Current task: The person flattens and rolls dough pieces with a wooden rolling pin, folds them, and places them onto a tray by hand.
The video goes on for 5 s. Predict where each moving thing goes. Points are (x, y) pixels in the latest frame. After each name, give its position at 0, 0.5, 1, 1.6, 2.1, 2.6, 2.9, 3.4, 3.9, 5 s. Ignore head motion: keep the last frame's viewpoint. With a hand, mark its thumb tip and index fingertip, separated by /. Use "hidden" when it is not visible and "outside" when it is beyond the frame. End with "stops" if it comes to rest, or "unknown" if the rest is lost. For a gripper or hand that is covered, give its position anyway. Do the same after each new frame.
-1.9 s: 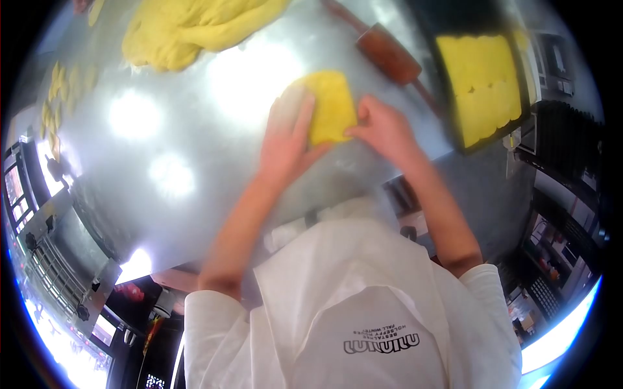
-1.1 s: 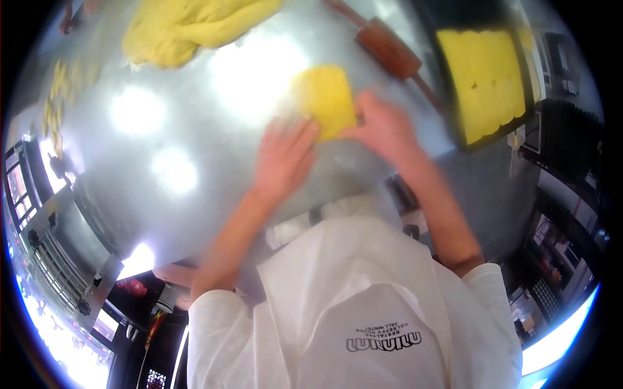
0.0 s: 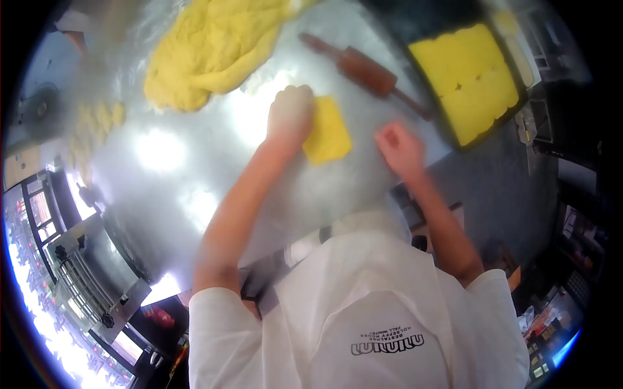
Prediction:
flat yellow dough sheet: (323, 129) (325, 134) (327, 135) (365, 161) (425, 47) (398, 19) (394, 24) (399, 25) (400, 26) (406, 20)
left hand: (308, 104)/(304, 100) (326, 112)/(316, 113) (329, 119)/(323, 116) (374, 148)/(368, 142) (431, 28)/(424, 26) (398, 2)/(394, 2) (392, 8)/(388, 7) (400, 7)/(392, 8) (401, 2)/(395, 3) (416, 32)/(396, 12)
right hand: (378, 136)/(387, 136) (378, 134)/(386, 137) (380, 136)/(387, 138) (396, 137)/(372, 142) (444, 58)/(436, 52) (419, 26)/(412, 24) (420, 26)/(415, 26) (423, 29)/(421, 32) (425, 31)/(427, 32) outside

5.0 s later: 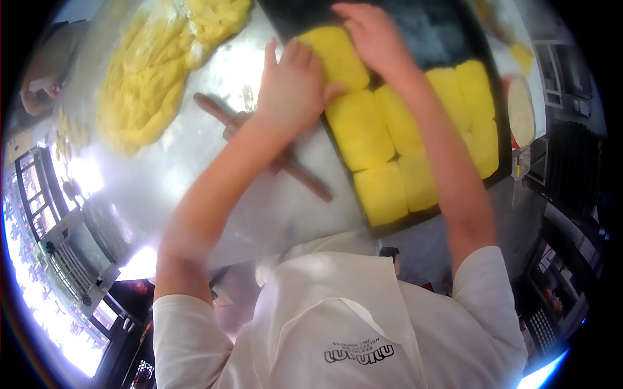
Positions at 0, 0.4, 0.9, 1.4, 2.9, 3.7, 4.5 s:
wooden rolling pin: (259, 144) (259, 144) (258, 144) (260, 140) (231, 155) (241, 150) (244, 149)
square yellow dough piece: hidden hidden hidden hidden (89, 107) (85, 140) (163, 214)
square yellow dough piece: hidden hidden hidden hidden (67, 159) (67, 159) (74, 147)
left hand: (338, 84)/(315, 51) (279, 155)/(269, 123) (213, 216)/(176, 221) (222, 173)/(197, 148) (83, 119)/(84, 124) (82, 139)/(82, 136) (81, 140)/(80, 137)
right hand: (346, 23)/(340, 13) (334, 42)/(325, 40) (250, 164)/(245, 134) (237, 165)/(238, 135) (221, 172)/(207, 151) (229, 168)/(221, 147) (232, 165)/(225, 145)

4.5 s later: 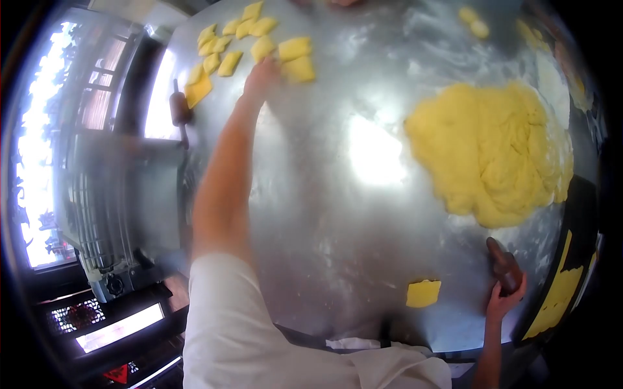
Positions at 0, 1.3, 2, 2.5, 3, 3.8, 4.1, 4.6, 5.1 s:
square yellow dough piece: (270, 70) (398, 281) stops
square yellow dough piece: (300, 70) (314, 67) (392, 264) (392, 264) (392, 264) (392, 264) (392, 264) (392, 264) (386, 264)
square yellow dough piece: (295, 48) (295, 48) (295, 48) (298, 48) (309, 63) (359, 190) (347, 229) (338, 234) (333, 231)
left hand: (279, 73)/(276, 66) (321, 57)/(308, 57) (301, 95)/(299, 91) (298, 41)/(293, 34) (305, 65)/(299, 60) (373, 205)/(353, 174) (344, 223)/(334, 208) (329, 237)/(318, 224) (390, 265)/(382, 250)

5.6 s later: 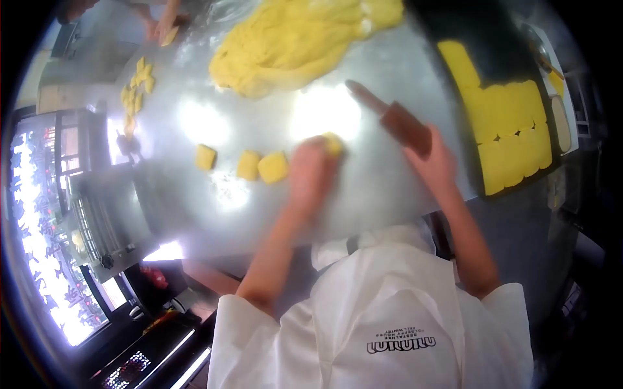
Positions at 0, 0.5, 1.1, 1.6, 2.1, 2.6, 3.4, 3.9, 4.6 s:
wooden rolling pin: (407, 129) (425, 137) (421, 142) (422, 147) (431, 140) (436, 122) (427, 127) (423, 132) (410, 130)
square yellow dough piece: (327, 147) (354, 148) (333, 133) (333, 133) (333, 133) (343, 142) (360, 157) (361, 168) (347, 168)
left hand: (331, 158)/(326, 148) (365, 161)/(357, 132) outside outside outside (360, 134)/(353, 98) (360, 180)/(365, 161) (363, 186)/(363, 152) (389, 171)/(367, 141)
right hand: (408, 149)/(427, 126) (424, 155)/(442, 131) (422, 161)/(441, 138) (424, 161)/(443, 140) (428, 154)/(449, 136) (431, 135)/(457, 121) (433, 147)/(448, 123) (427, 152)/(444, 126) (412, 150)/(428, 122)

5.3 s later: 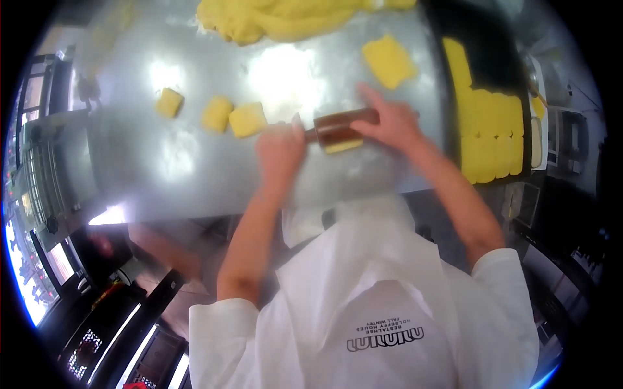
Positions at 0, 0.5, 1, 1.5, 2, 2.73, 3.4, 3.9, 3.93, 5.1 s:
wooden rolling pin: (348, 127) (352, 168) (417, 164) (406, 138) (353, 160) (346, 117) (408, 117) (406, 120) (408, 121) (356, 114)
square yellow dough piece: (342, 139) (342, 139) (344, 130) (348, 138) (343, 134) (343, 134) (346, 137) (358, 133) (356, 135) (351, 136)
left hand: (298, 125)/(291, 140) (326, 125)/(319, 111) (345, 149)/(339, 135) (367, 146)/(340, 115) (296, 135)/(289, 132) (307, 112)/(296, 127) (341, 121)/(334, 109) (350, 160)/(356, 145) (351, 165)/(356, 149) (316, 99)/(304, 113)
right hand: (355, 139)/(361, 92) (373, 175)/(360, 147) (414, 183)/(431, 159) (409, 160)/(429, 135) (372, 171)/(377, 135) (360, 118)/(373, 88) (424, 131)/(428, 126) (420, 135)/(426, 127) (418, 137)/(427, 127) (374, 102)/(379, 92)

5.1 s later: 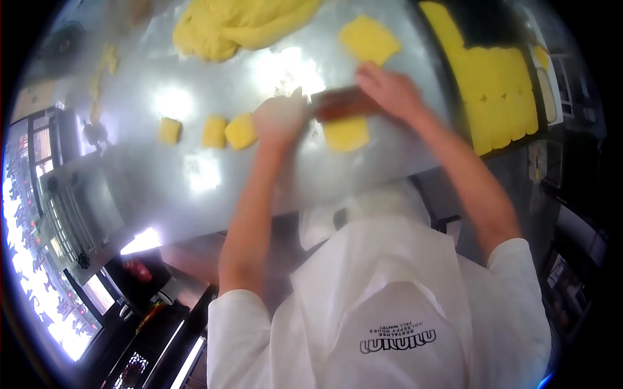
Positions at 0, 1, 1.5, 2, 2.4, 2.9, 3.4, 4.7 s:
wooden rolling pin: (345, 103) (409, 96) (413, 97) (410, 100) (407, 99) (367, 127) (339, 104) (415, 93)
square yellow dough piece: (345, 126) (349, 130) (355, 119) (354, 126) (343, 123) (348, 122) (348, 122) (361, 133)
left hand: (300, 97)/(292, 114) (340, 114)/(329, 104) (354, 151)/(356, 139) (356, 118)/(350, 94) (396, 123)/(358, 88) (304, 135)/(298, 131) (304, 102)/(295, 123) (355, 129)/(347, 119)
right hand: (358, 86)/(364, 75) (422, 104)/(426, 97) (427, 106)/(435, 98) (417, 116)/(428, 99) (414, 118)/(428, 90) (390, 138)/(380, 98) (355, 90)/(359, 80) (433, 103)/(437, 98)

